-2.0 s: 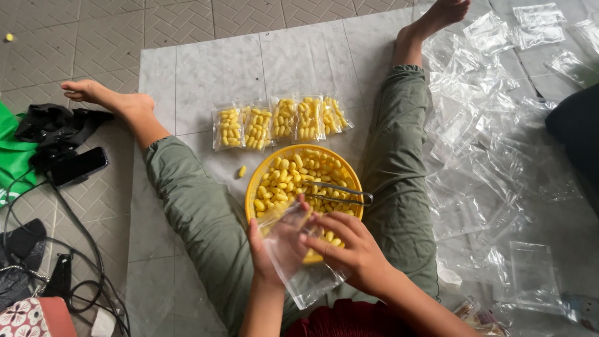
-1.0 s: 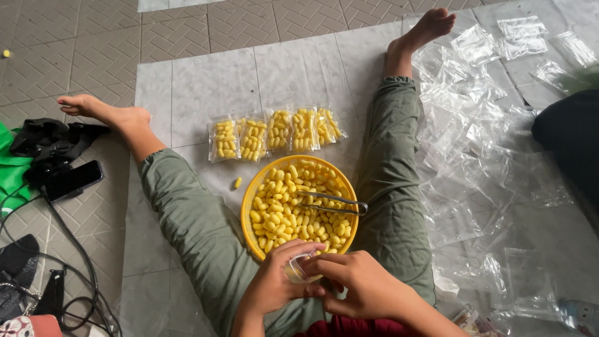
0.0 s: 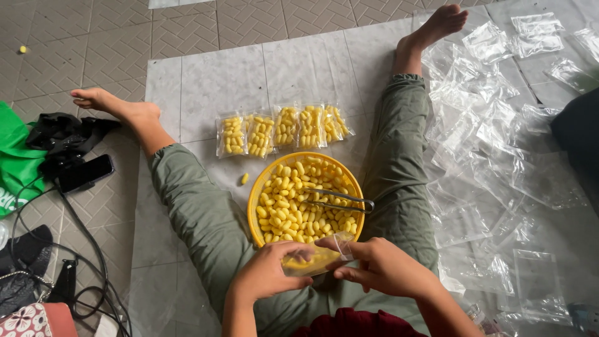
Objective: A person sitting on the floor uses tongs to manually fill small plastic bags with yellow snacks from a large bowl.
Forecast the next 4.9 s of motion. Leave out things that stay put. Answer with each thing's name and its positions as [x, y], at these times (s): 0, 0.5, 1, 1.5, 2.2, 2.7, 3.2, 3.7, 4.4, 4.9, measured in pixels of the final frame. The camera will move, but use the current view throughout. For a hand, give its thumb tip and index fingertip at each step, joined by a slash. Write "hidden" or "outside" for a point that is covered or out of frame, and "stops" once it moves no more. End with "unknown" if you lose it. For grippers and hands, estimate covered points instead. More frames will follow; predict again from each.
clear plastic bag: [316, 256] [300, 201] [253, 220] [260, 216] [260, 213] [256, 220] [259, 223] [260, 221] [260, 221] [295, 222]
metal tongs: [341, 200] [341, 200] [340, 200] [345, 204] [342, 206] [349, 206] [334, 228] [334, 228] [334, 232] [317, 232]
left hand: [311, 283]/[314, 255] [289, 237]/[285, 196] [253, 230]/[267, 209] [258, 224]/[274, 207] [257, 216]/[272, 202] [251, 220]/[268, 206] [257, 222]/[274, 207] [258, 223]/[274, 204] [255, 224]/[271, 203] [312, 237]/[318, 203]
right hand: [334, 275]/[318, 249] [317, 274]/[316, 217] [357, 213]/[363, 185] [355, 217]/[363, 203] [348, 220]/[356, 202] [349, 218]/[361, 212] [349, 241]/[354, 231] [348, 243]/[355, 231] [349, 244]/[357, 235] [329, 249]/[345, 239]

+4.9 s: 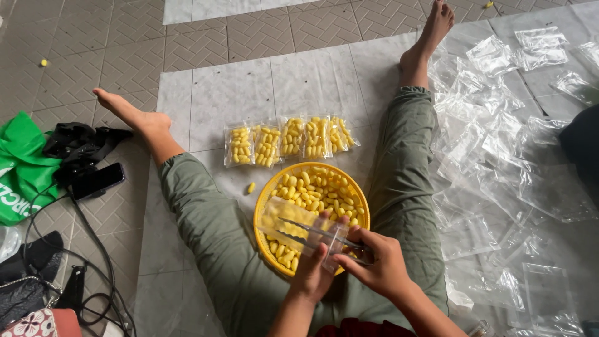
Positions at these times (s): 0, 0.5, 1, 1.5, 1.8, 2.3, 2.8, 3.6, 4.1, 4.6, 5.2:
clear plastic bag: [301, 230] [315, 231] [311, 235] [319, 233] stops
metal tongs: [324, 241] [336, 244] [337, 247] [345, 246] [347, 244] [345, 249] [346, 244] stops
left hand: [318, 245]/[324, 212] [280, 230]/[288, 220] [280, 231]/[286, 229] [292, 234]/[299, 223] [294, 233]/[301, 224] [290, 234]/[298, 226] stops
right hand: [335, 258]/[351, 248] [345, 261]/[359, 245] [350, 263]/[356, 243] [358, 260]/[366, 245] [358, 258]/[366, 244] [354, 263]/[363, 246] [358, 261]/[365, 242] [358, 262]/[367, 246] stops

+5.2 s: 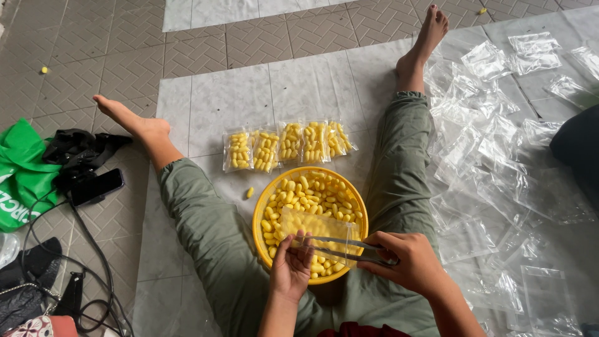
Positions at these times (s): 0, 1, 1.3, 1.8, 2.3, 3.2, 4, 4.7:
clear plastic bag: [319, 238] [328, 232] [331, 233] [306, 227] [274, 224] [280, 222] [260, 230] [262, 243]
metal tongs: [347, 249] [356, 247] [357, 247] [357, 241] [360, 205] [352, 225] [359, 212] [359, 244]
yellow snack piece: hidden hidden hidden hidden hidden [257, 235] [238, 243] [245, 244]
left hand: [290, 238]/[297, 234] [296, 236]/[303, 228] [300, 237]/[305, 231] [280, 234]/[281, 228] [239, 237]/[246, 232] [247, 233]/[254, 230] [228, 241]/[238, 237] [232, 239]/[248, 232]
right hand: [359, 264]/[367, 247] [367, 260]/[378, 249] [366, 260]/[379, 250] [370, 257]/[379, 243] [361, 215]/[379, 214] [369, 227]/[384, 241] [359, 224]/[377, 220] [377, 251]/[388, 254]

